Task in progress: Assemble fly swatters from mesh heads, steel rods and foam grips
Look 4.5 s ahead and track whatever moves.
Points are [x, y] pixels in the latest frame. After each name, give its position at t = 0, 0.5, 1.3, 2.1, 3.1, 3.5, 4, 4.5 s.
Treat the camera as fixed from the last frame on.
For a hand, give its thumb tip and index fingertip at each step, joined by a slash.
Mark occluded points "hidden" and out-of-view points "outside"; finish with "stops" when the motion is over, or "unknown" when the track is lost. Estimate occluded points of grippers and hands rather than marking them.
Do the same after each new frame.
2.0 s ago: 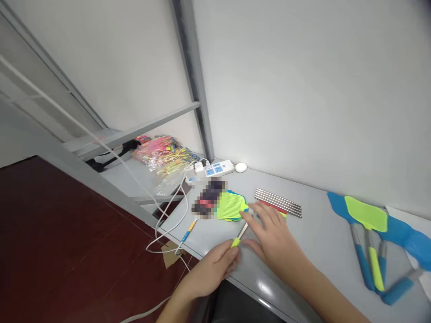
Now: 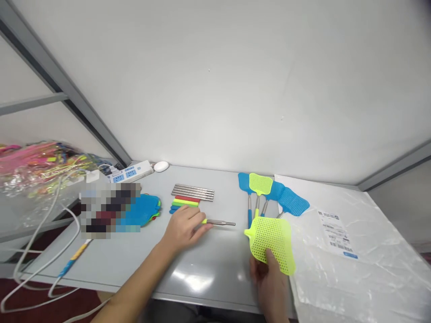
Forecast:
neon green mesh swatter head: [272, 243] [234, 233] [233, 237] [251, 249] [320, 292] [285, 258] [279, 246] [274, 248]
telescopic steel rod with green grip: [207, 222] [185, 231] [185, 242] [196, 255] [202, 294] [206, 256] [222, 257] [227, 266]
left hand: [208, 224]/[203, 226] [184, 235]/[180, 241] [187, 243]/[177, 253] [198, 260]/[187, 269] [196, 296]/[190, 302] [203, 262]/[203, 271] [217, 263]/[223, 261] [226, 270]/[232, 272]
right hand: [266, 248]/[260, 267] [232, 240]/[231, 259] [229, 244]/[232, 269] [230, 254]/[235, 282] [291, 272]/[293, 296] [259, 248]/[236, 243] [253, 243]/[231, 238] [245, 252]/[222, 252]

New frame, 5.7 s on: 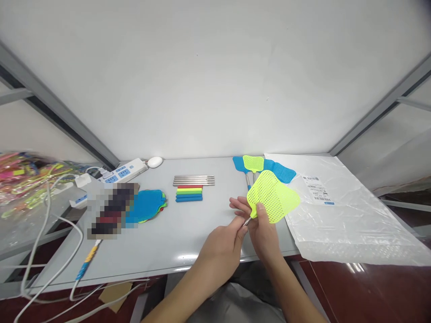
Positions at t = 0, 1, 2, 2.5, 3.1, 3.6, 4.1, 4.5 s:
neon green mesh swatter head: [272, 197] [263, 199] [207, 171] [192, 184] [178, 189] [173, 199] [177, 201] [171, 200]
telescopic steel rod with green grip: [242, 226] hidden [236, 217] [233, 221] [224, 224] [226, 228] [227, 229] [221, 227]
left hand: [242, 226]/[246, 236] [242, 222]/[248, 230] [225, 206]/[228, 196] [202, 192]/[211, 189] [204, 208]/[214, 206] [205, 213]/[212, 209] [198, 208]/[209, 208] [198, 214]/[205, 209]
right hand: [257, 203]/[238, 200] [243, 216]/[231, 213] [235, 223]/[228, 212] [233, 227]/[224, 216] [222, 227]/[212, 218] [223, 230]/[216, 224] [227, 232]/[219, 223] [218, 229]/[211, 229]

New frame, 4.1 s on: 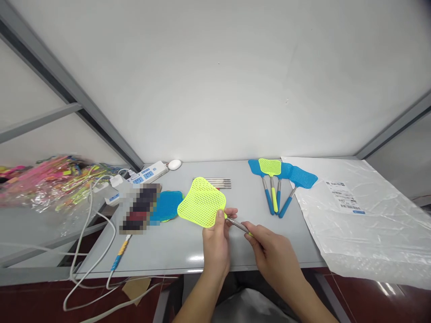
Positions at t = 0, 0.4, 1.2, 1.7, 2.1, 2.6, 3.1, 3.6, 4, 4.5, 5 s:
neon green mesh swatter head: [201, 203] [195, 202] [193, 204] [192, 203] [191, 201] [192, 199] [207, 192] [226, 206] [200, 204] [197, 223] [206, 209]
telescopic steel rod with green grip: [249, 233] [243, 231] [241, 232] [240, 230] [239, 229] [244, 227] [252, 216] [254, 220] [249, 227] [249, 235] [264, 236]
left hand: [221, 211]/[231, 211] [220, 216]/[226, 212] [222, 221]/[226, 217] [218, 218]/[224, 215] [219, 215]/[224, 212] [215, 213]/[221, 210] [219, 212]/[224, 215] [226, 220]/[234, 232] [216, 207]/[230, 211] [226, 218]/[228, 215] [230, 212]/[234, 212]
right hand: [249, 236]/[240, 227] [241, 233]/[233, 232] [241, 234]/[233, 234] [230, 226]/[229, 229] [228, 222]/[224, 224] [231, 221]/[227, 223] [243, 209]/[240, 211] [237, 204]/[234, 209] [241, 215]/[239, 224] [235, 226]/[236, 231] [248, 228]/[243, 224]

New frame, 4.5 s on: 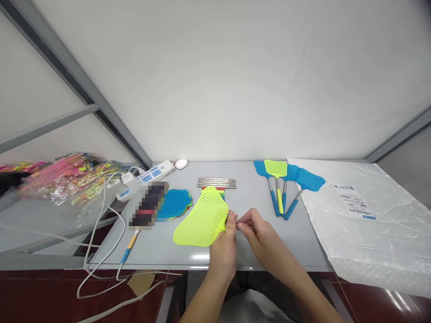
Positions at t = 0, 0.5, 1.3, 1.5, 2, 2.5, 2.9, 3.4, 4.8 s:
neon green mesh swatter head: [203, 219] [213, 206] [200, 209] [203, 210] [211, 201] [191, 198] [159, 192] [137, 183] [31, 103]
telescopic steel rod with green grip: [255, 233] [269, 235] [265, 247] [270, 251] [273, 246] [256, 232] [235, 227] [236, 225] [217, 192]
left hand: [232, 216]/[234, 213] [236, 210]/[240, 211] [218, 209]/[237, 216] [227, 210]/[243, 220] [225, 208]/[230, 205] [218, 213]/[225, 210] [187, 202]/[195, 199] [196, 204]/[204, 208] [156, 159]/[171, 167]
right hand: [241, 223]/[242, 228] [253, 227]/[249, 223] [248, 241]/[247, 250] [249, 239]/[246, 247] [250, 231]/[251, 243] [227, 218]/[230, 225] [236, 227]/[240, 234] [245, 230]/[249, 236] [289, 227]/[286, 226]

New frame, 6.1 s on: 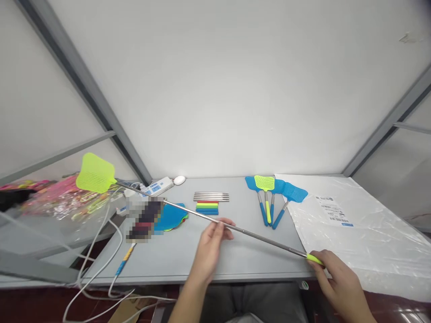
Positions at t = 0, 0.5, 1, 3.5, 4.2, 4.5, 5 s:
neon green mesh swatter head: [96, 174] [96, 182] [96, 190] [174, 8] [211, 13] [227, 15] [213, 32]
telescopic steel rod with green grip: [226, 225] [226, 234] [227, 244] [232, 165] [270, 122] [240, 144] [237, 143]
left hand: [222, 221]/[230, 222] [199, 263]/[213, 252] [212, 263]/[216, 243] [221, 185]/[233, 190] [233, 195]/[240, 199] [239, 192]/[241, 201] [247, 194]/[247, 203]

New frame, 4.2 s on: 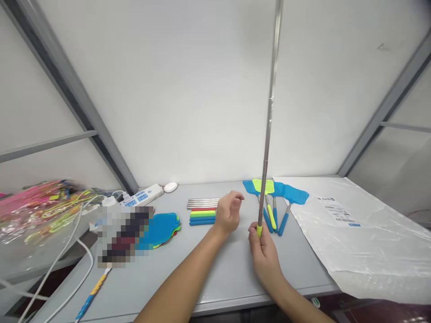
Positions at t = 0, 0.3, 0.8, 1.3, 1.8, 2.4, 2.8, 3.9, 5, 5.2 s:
neon green mesh swatter head: outside [226, 2] [212, 17] [198, 32] [202, 26] [226, 36] [236, 64] [235, 85] [215, 74] [230, 86]
telescopic steel rod with green grip: [270, 117] [239, 142] [236, 140] [226, 149] [230, 148] [243, 155] [245, 164] [244, 173] [237, 176] [244, 178]
left hand: [236, 196]/[243, 202] [242, 193]/[244, 205] [251, 195]/[251, 206] [240, 185]/[247, 194] [249, 194]/[256, 200] [261, 207]/[267, 212] [249, 197]/[257, 199] [243, 195]/[253, 197] [248, 199]/[255, 211] [254, 206]/[262, 219]

